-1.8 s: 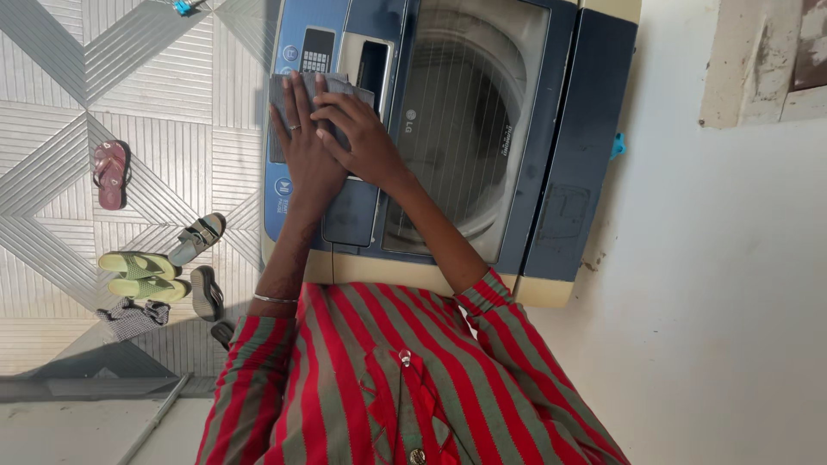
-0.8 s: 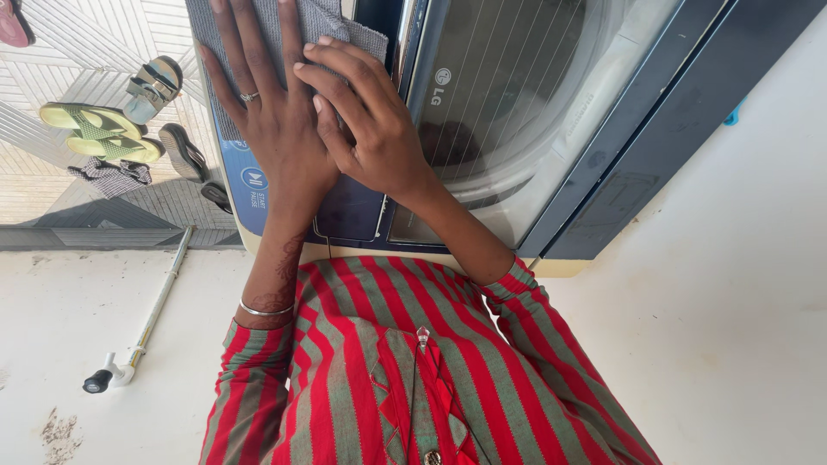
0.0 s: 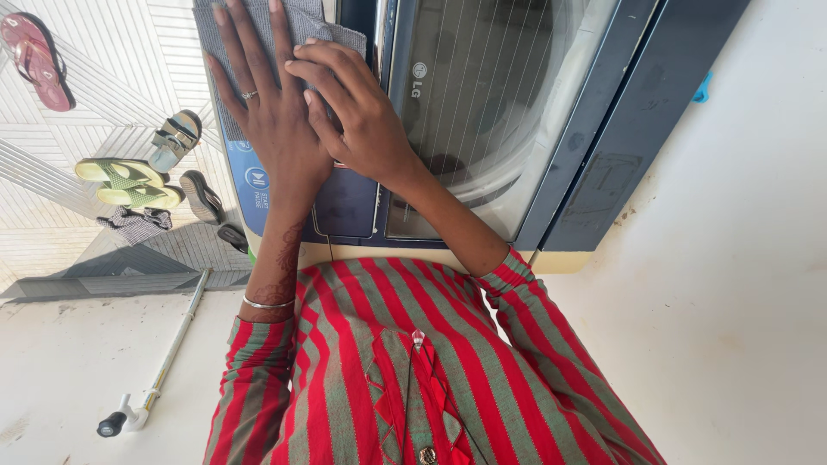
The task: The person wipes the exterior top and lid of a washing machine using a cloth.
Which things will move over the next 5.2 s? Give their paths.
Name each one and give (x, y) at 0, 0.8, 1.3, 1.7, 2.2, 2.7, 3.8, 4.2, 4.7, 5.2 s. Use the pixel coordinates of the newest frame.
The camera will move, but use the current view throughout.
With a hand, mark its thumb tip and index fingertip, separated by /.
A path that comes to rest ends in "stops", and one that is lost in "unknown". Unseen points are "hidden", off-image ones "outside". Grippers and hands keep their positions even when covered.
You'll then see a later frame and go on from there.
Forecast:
gray cleaning cloth: (278, 65) (288, 16) outside outside outside outside outside outside outside (310, 11)
left hand: (326, 71)/(272, 7) (344, 170)/(275, 138) (344, 193)/(270, 158) outside (294, 267)/(209, 217) (382, 208)/(353, 168) (382, 219)/(354, 176) stops
right hand: (310, 96)/(293, 66) (288, 42)/outside outside outside (303, 7)/outside outside outside outside outside (265, 54)/outside

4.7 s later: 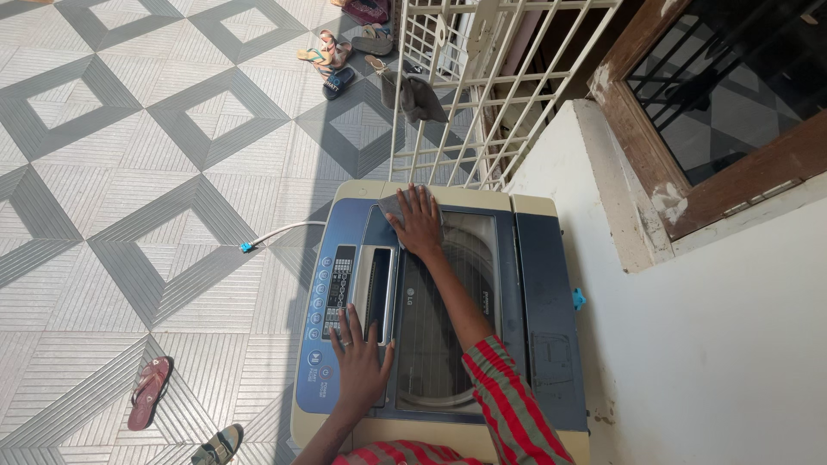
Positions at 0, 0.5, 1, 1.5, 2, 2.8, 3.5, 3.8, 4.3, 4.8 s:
gray cleaning cloth: (404, 214) (356, 255) (363, 223) (437, 199) (490, 206) (363, 214) (388, 218) (471, 238) (446, 251) (436, 233)
right hand: (389, 216)/(399, 189) (333, 272)/(336, 237) (332, 239)/(332, 209) (415, 200)/(424, 175) (470, 196)/(484, 174) (335, 222)/(338, 197) (370, 217)/(375, 192) (456, 231)/(465, 205) (429, 243)/(441, 217) (420, 225)/(430, 200)

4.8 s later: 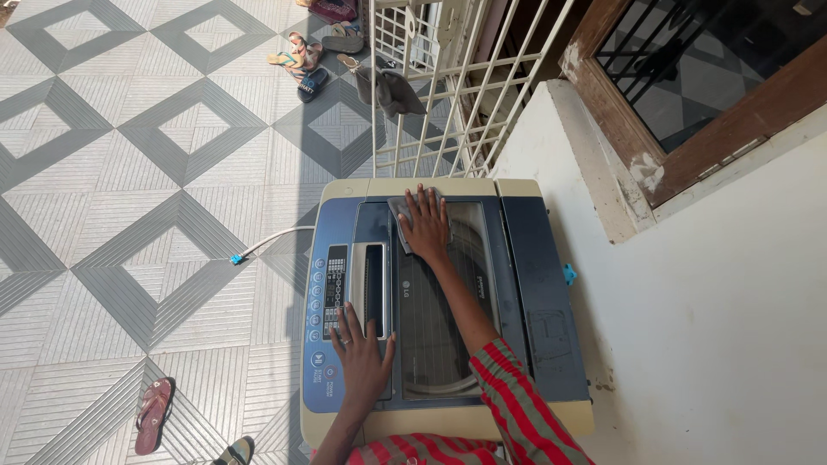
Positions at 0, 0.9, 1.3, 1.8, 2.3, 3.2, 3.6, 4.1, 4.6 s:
gray cleaning cloth: (417, 222) (490, 322) (458, 262) (403, 253) (401, 323) (396, 249) (397, 314) (395, 308) (398, 253)
left hand: (390, 337)/(370, 323) (389, 336)/(369, 323) (388, 335)/(369, 323) (385, 334)/(369, 320) (379, 335)/(366, 318) (377, 335)/(368, 321) (370, 335)/(366, 319) (415, 340)/(408, 308) (412, 265)/(400, 237)
right hand: (401, 216)/(408, 191) (475, 325)/(491, 294) (439, 253)/(458, 227) (391, 253)/(400, 226) (388, 338)/(398, 304) (381, 254)/(392, 225) (379, 334)/(394, 294) (419, 306)/(420, 293) (416, 308)/(417, 298)

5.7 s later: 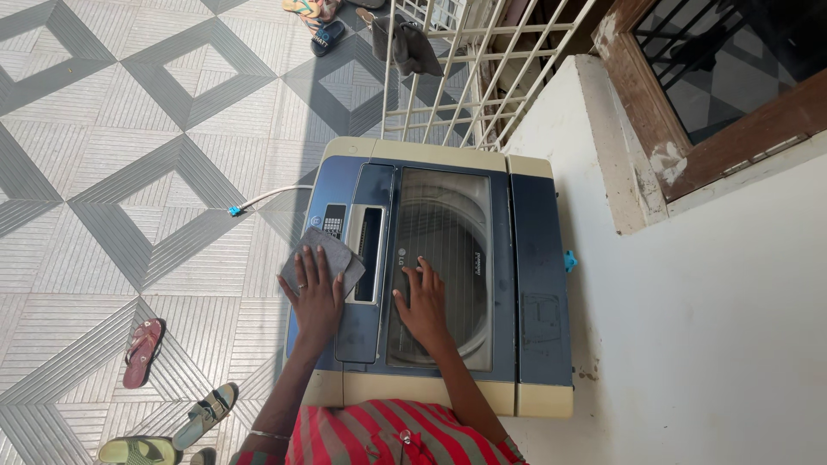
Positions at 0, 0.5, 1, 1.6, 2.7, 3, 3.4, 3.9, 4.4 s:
gray cleaning cloth: (322, 265) (341, 287) (341, 234) (339, 238) (334, 269) (329, 289) (319, 328) (324, 369) (331, 357)
left hand: (339, 277)/(318, 249) (366, 302)/(339, 274) (358, 254)/(345, 220) (349, 242)/(337, 210) (364, 273)/(332, 244) (358, 290)/(325, 266) (350, 335)/(316, 308) (355, 371)/(316, 345) (359, 349)/(325, 321)

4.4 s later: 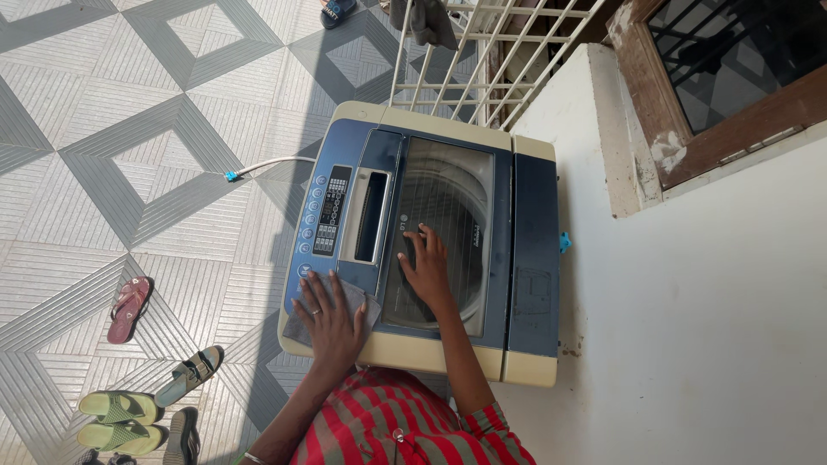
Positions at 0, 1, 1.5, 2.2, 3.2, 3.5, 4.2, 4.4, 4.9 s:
gray cleaning cloth: (332, 310) (355, 206) (357, 174) (318, 201) (291, 227) (282, 236) (280, 242) (280, 234) hidden
left hand: (360, 305)/(329, 275) (388, 205)/(365, 173) (388, 165)/(365, 138) (325, 186)/(304, 186) (324, 201)/(322, 176) (324, 199)/(319, 177) (320, 199)/(318, 177) (319, 203)/(316, 180) (314, 222)/(314, 191)

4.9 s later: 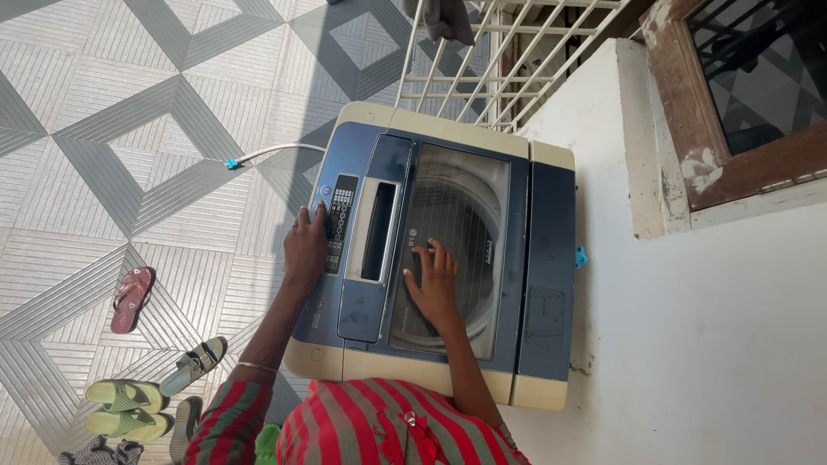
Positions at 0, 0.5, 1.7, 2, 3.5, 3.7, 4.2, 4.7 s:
left hand: (320, 234)/(320, 202) (315, 239)/(317, 210) (311, 248)/(309, 222) (303, 272)/(308, 237) (313, 267)/(312, 237) (315, 300)/(304, 262) (325, 319)/(314, 288) (328, 319)/(320, 292)
right hand: (406, 273)/(414, 252) (405, 272)/(414, 251) (405, 274)/(415, 250) (402, 275)/(413, 249) (412, 277)/(416, 255) (394, 284)/(393, 267) (332, 254)/(322, 231) (332, 254)/(324, 238)

